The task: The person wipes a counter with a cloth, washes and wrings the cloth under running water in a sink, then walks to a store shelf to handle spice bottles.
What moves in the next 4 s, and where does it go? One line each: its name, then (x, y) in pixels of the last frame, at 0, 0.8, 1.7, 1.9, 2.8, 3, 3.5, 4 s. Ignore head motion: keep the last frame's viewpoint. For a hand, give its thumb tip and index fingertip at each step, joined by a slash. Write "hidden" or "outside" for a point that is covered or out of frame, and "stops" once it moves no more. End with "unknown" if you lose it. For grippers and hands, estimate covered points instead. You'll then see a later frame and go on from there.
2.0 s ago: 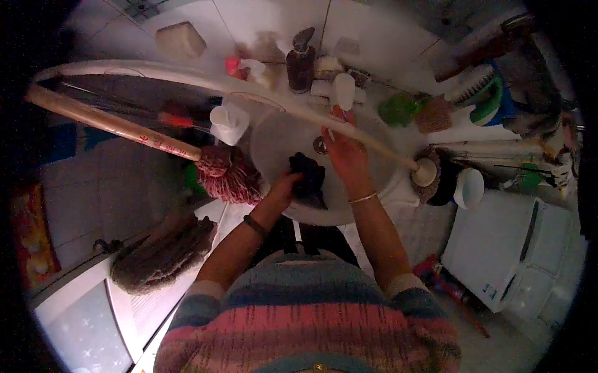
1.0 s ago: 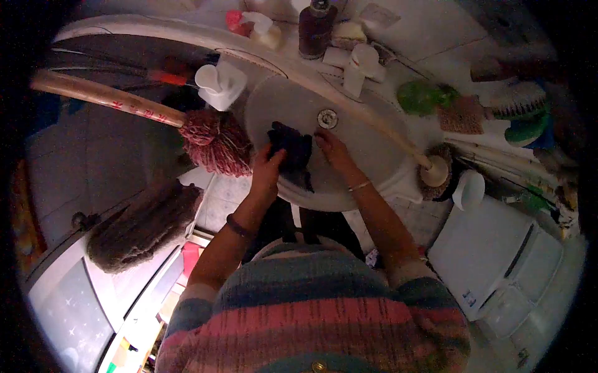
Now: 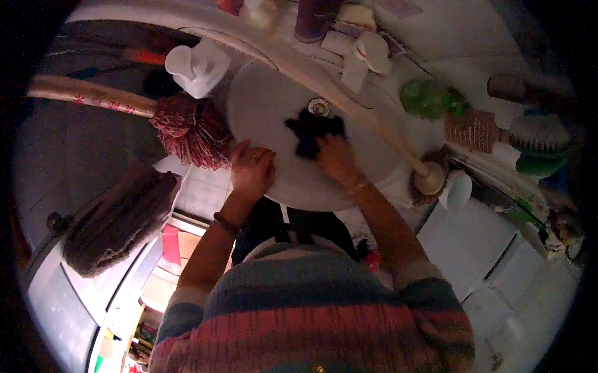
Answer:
dark blue cloth: (314, 131) (318, 149) (315, 142) (321, 142) (311, 113) (304, 122) (289, 117) (288, 116)
left hand: (270, 165)/(272, 155) (270, 162)/(273, 155) (312, 129)/(315, 108) (309, 137)/(307, 130) (301, 107)/(300, 104) (301, 99)/(315, 104) (286, 98)/(298, 98) (303, 115)/(302, 106)
right hand: (323, 147)/(323, 132) (319, 154)/(316, 146) (332, 140)/(326, 126) (343, 134)/(342, 128) (333, 120)/(341, 110) (314, 133)/(311, 122) (296, 105)/(299, 100) (298, 107)/(302, 99)

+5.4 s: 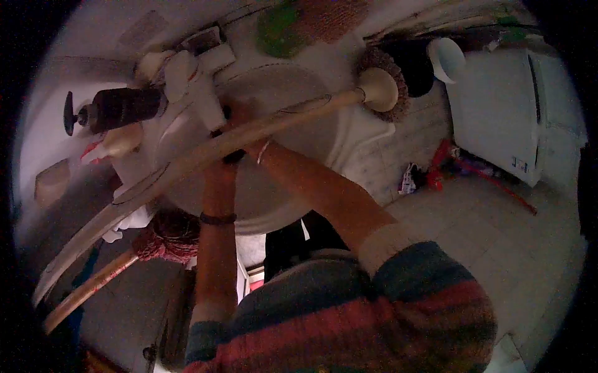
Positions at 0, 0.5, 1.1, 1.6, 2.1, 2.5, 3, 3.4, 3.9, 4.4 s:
dark blue cloth: (231, 145) (233, 152) (218, 164) (244, 173) (256, 175) (251, 200) (257, 217) (244, 222) (240, 213) (227, 163)
left hand: (226, 150)/(223, 141) (226, 145)/(221, 135) (218, 154)/(214, 148) (231, 177)/(230, 162) (214, 193)/(215, 178) (210, 222)/(210, 203) (230, 234)/(223, 213) (221, 243)/(215, 228) (193, 224)/(181, 197) (202, 211)/(190, 194)
right hand: (211, 129)/(211, 123) (232, 125)/(219, 132) (223, 153)/(224, 145) (253, 174)/(241, 150) (289, 182)/(281, 152) (294, 186)/(283, 163) (302, 224)/(282, 201) (292, 213)/(270, 206) (286, 212)/(260, 184) (266, 143)/(247, 124)

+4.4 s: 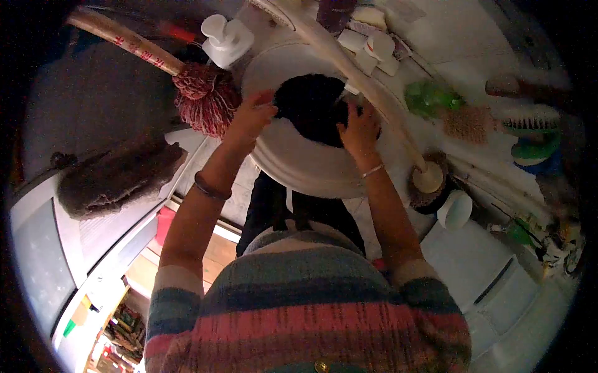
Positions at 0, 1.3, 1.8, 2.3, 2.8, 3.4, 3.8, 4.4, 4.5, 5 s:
dark blue cloth: (316, 107) (314, 113) (303, 108) (307, 101) (328, 119) (309, 112) (293, 113) (313, 117) (320, 117) (347, 141)
left hand: (275, 109)/(273, 92) (304, 97)/(314, 99) (301, 91)/(315, 91) (310, 83)/(319, 88) (330, 97)/(329, 92) (315, 94)/(316, 96) (283, 86)/(297, 89) (279, 94)/(274, 82) (276, 96)/(273, 82) (319, 142)/(327, 121)
right hand: (340, 126)/(346, 105) (319, 108)/(321, 100) (302, 101)/(305, 93) (312, 94)/(315, 93) (338, 95)/(332, 92) (301, 105)/(299, 105) (300, 100)/(299, 107) (356, 139)/(360, 127) (366, 146)/(371, 132) (360, 160)/(356, 133)

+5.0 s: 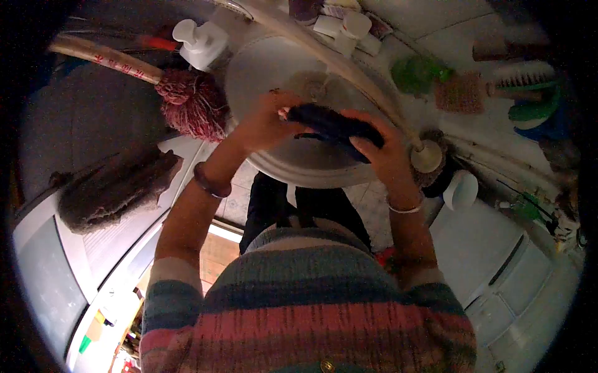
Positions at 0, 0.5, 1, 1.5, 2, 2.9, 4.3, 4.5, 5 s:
dark blue cloth: (333, 127) (308, 123) (306, 92) (296, 87) (306, 119) (303, 91) (307, 100) (313, 88) (325, 87)
left hand: (305, 131)/(310, 109) (245, 101)/(250, 82) (180, 51)/(180, 25) (167, 47)/(172, 24) (246, 81)/(249, 51) (265, 98)/(267, 91) (302, 85)/(307, 86) (317, 91)/(307, 78) (332, 81)/(326, 76)
right hand: (347, 144)/(339, 116) (367, 161)/(372, 138) (399, 152)/(411, 131) (419, 143)/(428, 125) (342, 146)/(349, 117) (331, 103)/(332, 83) (312, 77)/(312, 81) (328, 78)/(310, 80) (337, 73)/(327, 67)

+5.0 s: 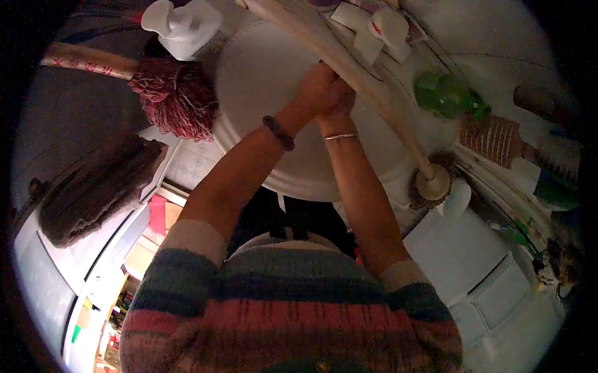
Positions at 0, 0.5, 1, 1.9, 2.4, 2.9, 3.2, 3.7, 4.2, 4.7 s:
dark blue cloth: (334, 86) (314, 79) (331, 113) (301, 96) (281, 113) (268, 114) (290, 106) (305, 90) (302, 104) (286, 103)
left hand: (342, 79)/(336, 72) (308, 49)/(317, 52) (292, 92)/(289, 72) (282, 85)/(271, 75) (268, 81)/(286, 83) (253, 84)/(267, 84) (270, 78)/(282, 75) (297, 78)/(300, 74) (293, 89)/(307, 88) (288, 88)/(305, 88)
right hand: (350, 71)/(339, 63) (330, 77)/(335, 66) (365, 130)/(366, 118) (329, 125)/(324, 107) (317, 118)/(316, 96) (317, 112)/(318, 90) (316, 104)/(319, 92) (322, 112)/(318, 99) (298, 87)/(300, 81) (281, 94)/(289, 86)

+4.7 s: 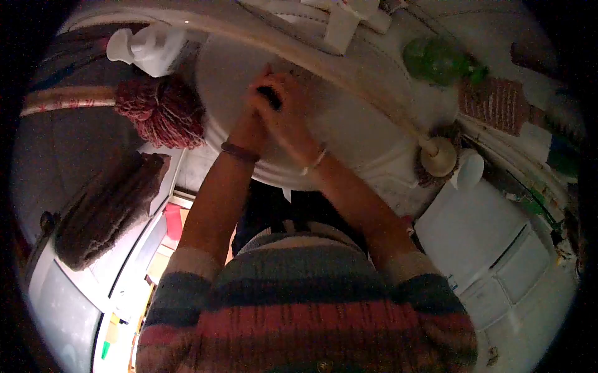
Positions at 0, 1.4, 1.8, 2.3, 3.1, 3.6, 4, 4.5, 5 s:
dark blue cloth: (269, 96) (283, 128) (292, 116) (291, 110) (295, 78) (286, 94) (273, 93) (284, 99) (282, 106)
left hand: (268, 81)/(285, 78) (298, 121)/(299, 111) (260, 106)/(258, 93) (177, 77)/(179, 71) (247, 105)/(240, 79) (260, 76)/(280, 78) (272, 81)/(285, 74) (260, 73)/(276, 79) (280, 90)/(288, 82)
right hand: (263, 88)/(270, 78) (288, 98)/(271, 99) (320, 126)/(318, 111) (380, 144)/(385, 149) (293, 107)/(291, 88) (288, 121)/(275, 105) (276, 88)/(285, 76) (293, 110)/(293, 93) (282, 83)/(290, 76)

